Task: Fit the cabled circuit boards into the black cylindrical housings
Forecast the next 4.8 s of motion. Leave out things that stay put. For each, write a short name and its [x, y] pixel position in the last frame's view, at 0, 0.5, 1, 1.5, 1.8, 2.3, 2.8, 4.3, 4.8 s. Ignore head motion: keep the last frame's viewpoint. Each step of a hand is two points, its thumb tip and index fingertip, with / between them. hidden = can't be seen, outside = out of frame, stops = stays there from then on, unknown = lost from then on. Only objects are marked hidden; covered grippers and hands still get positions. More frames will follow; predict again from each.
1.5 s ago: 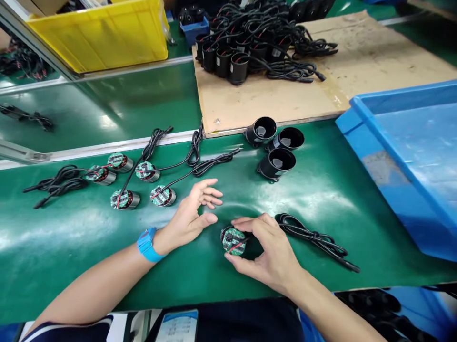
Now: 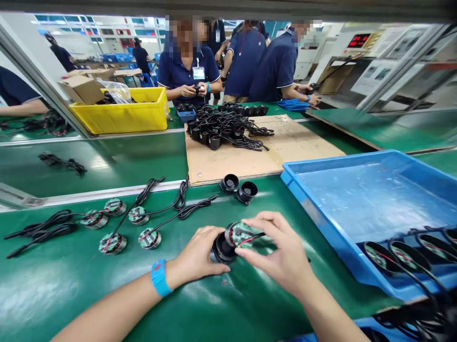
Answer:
round circuit board with black cable: [240, 235] [219, 253] [220, 254] [215, 252] [214, 253] [216, 254] [218, 253] outside hidden
black cylindrical housing: [223, 249] [214, 257] [216, 257] [212, 254] [212, 254] [214, 255] [216, 254] outside hidden
left hand: [228, 272]/[229, 234] [221, 282]/[223, 243] [227, 279]/[223, 241] [222, 276]/[220, 239] [221, 284]/[222, 243] [224, 288]/[224, 245] [221, 283]/[223, 239] unknown
right hand: [242, 243]/[245, 223] [219, 264]/[221, 243] [229, 266]/[230, 235] [257, 268]/[254, 249] [252, 269]/[248, 251] [249, 269]/[248, 251] [255, 266]/[254, 251] outside unknown

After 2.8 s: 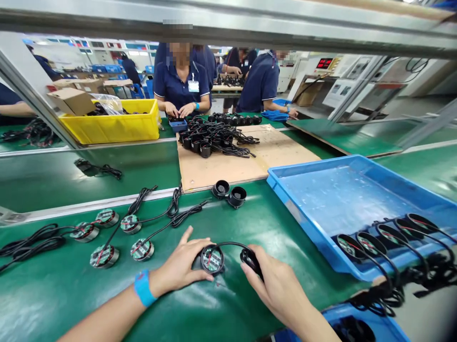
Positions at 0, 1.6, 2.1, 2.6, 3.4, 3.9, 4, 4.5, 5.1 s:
round circuit board with black cable: [211, 258] outside hidden hidden hidden hidden hidden hidden hidden
black cylindrical housing: [210, 259] [455, 204] hidden hidden hidden hidden hidden hidden hidden
round circuit board with black cable: [86, 168] hidden hidden [186, 221] [193, 267] [194, 266] [196, 270] [249, 252] [209, 256]
black cylindrical housing: [221, 189] [221, 189] [221, 189] [221, 189] [221, 189] [221, 189] [221, 189] [214, 244] [204, 264]
right hand: [246, 268]/[244, 254] [434, 194]/outside unknown

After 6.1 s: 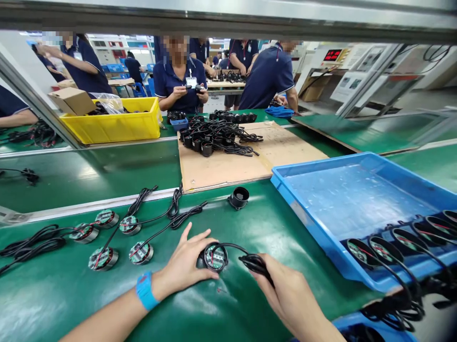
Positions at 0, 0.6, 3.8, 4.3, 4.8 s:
round circuit board with black cable: [215, 256] [221, 264] hidden hidden hidden
round circuit board with black cable: [141, 253] [141, 253] [136, 263] [160, 268] [166, 272]
left hand: [223, 287]/[221, 245] [220, 291]/[223, 246] [176, 266]/[177, 251] [146, 288]/[150, 258] [155, 293]/[156, 268]
right hand: [260, 274]/[257, 269] [255, 265]/[255, 267] [234, 270]/[229, 256] [150, 287]/[154, 262] [156, 286]/[154, 267]

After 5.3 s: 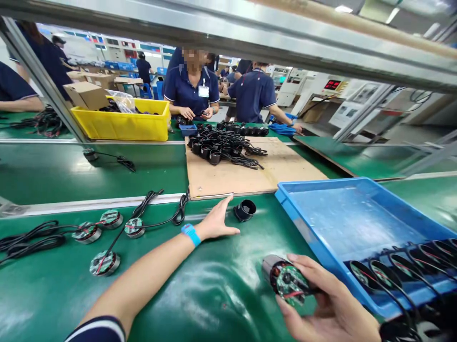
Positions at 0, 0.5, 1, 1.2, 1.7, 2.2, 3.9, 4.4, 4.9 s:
round circuit board with black cable: [287, 280] [266, 251] [212, 256] [212, 259] [197, 256] [211, 258] [386, 241] [348, 239] [343, 245]
black cylindrical housing: [245, 210] [220, 242] [206, 261] [206, 264] [203, 254] [210, 259] [377, 241] [344, 242] [343, 248]
left hand: [239, 234]/[235, 196] [232, 264]/[224, 234] [213, 277]/[215, 246] [218, 284]/[215, 245] [213, 268]/[206, 232] [219, 279]/[217, 239] unknown
right hand: [282, 289]/[296, 268] [265, 257]/[271, 240] [212, 267]/[213, 248] [210, 264]/[210, 251] [245, 251]/[241, 251] [246, 251]/[241, 252] [365, 240]/[395, 240] [339, 234]/[343, 229] [247, 280]/[273, 240]

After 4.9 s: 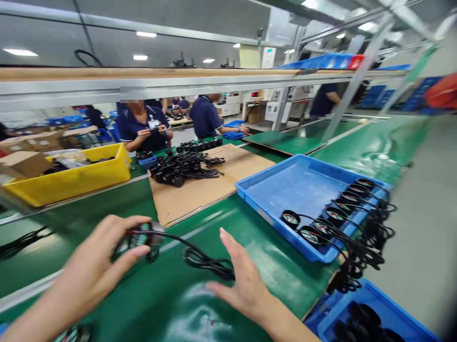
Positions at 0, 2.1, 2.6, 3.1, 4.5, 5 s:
round circuit board with black cable: hidden hidden [171, 319] [166, 316] hidden [157, 313]
round circuit board with black cable: outside outside outside outside hidden [34, 238]

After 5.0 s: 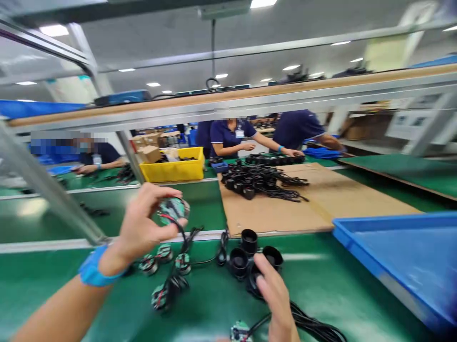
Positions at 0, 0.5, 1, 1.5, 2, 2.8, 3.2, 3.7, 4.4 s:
round circuit board with black cable: [173, 210] outside outside outside outside [310, 292] [315, 312] [264, 298] [266, 299]
black cylindrical housing: hidden [260, 278] [260, 278] [260, 278] [260, 278] [258, 279] [261, 306] [261, 315] [259, 310]
left hand: [179, 217]/[174, 197] outside outside outside outside [251, 297]/[269, 263] [264, 334]/[260, 291] outside/[267, 290] [278, 340]/[269, 290]
right hand: [230, 324]/[255, 281] outside outside outside outside [308, 300]/[309, 286] [321, 328]/[316, 300] [268, 313]/[264, 288] [268, 316]/[270, 295]

